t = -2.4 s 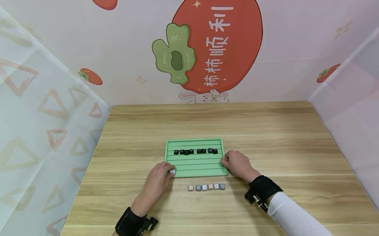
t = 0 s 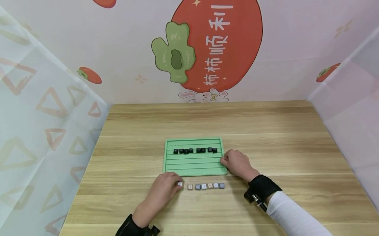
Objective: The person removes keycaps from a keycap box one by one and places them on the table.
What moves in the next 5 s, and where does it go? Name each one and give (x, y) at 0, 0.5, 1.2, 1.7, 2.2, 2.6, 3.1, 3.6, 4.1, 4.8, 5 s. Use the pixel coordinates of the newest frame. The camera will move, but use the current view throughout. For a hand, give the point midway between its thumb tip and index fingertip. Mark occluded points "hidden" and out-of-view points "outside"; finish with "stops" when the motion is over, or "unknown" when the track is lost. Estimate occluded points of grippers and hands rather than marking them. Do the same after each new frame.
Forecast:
left hand: (180, 187) (180, 189) (181, 189) (183, 187) (187, 180) (189, 177) (196, 172) (201, 166) (207, 161) (214, 156) (216, 155)

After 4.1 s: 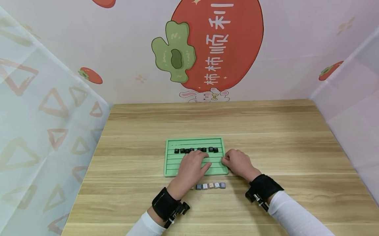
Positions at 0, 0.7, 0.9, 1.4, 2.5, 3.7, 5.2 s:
black keycap: (216, 150) (216, 150) (216, 150) (216, 150) (218, 149) (218, 156) (221, 174)
left hand: (208, 161) (214, 156) (217, 155) (217, 150) (215, 150) (217, 157) (221, 177)

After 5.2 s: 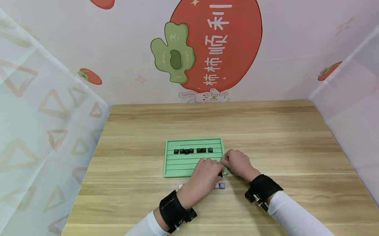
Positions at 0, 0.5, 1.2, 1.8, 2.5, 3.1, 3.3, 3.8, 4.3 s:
black keycap: (220, 174) (224, 182) (226, 188) (227, 192) hidden hidden hidden hidden (224, 194)
left hand: (220, 178) (224, 186) (226, 192) (226, 195) (226, 194) (225, 194) (225, 194) (225, 193) (225, 190)

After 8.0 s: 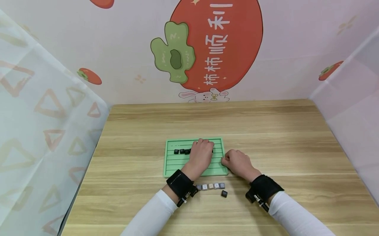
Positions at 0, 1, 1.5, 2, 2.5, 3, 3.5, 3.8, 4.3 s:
black keycap: (212, 151) (213, 149) (215, 150) (215, 155) (213, 159) (212, 161) (213, 165) (214, 169) (216, 173)
left hand: (209, 151) (209, 150) (213, 153) (212, 157) (212, 160) (211, 163) (211, 167) (212, 172) (213, 176)

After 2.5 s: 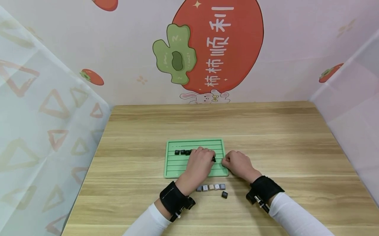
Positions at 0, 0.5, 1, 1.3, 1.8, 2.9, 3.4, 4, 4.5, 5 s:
black keycap: (214, 159) (213, 162) (213, 165) (215, 169) (217, 174) (219, 186) hidden hidden hidden hidden
left hand: (212, 161) (212, 163) (212, 168) (213, 172) (213, 177) (215, 186) (217, 190) (217, 193) (218, 195) (219, 196)

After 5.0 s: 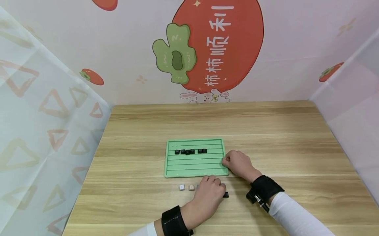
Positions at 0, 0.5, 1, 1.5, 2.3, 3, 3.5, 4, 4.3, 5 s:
left hand: (220, 195) (218, 188) (215, 178) (213, 172) (210, 164) (205, 157) (204, 152) stops

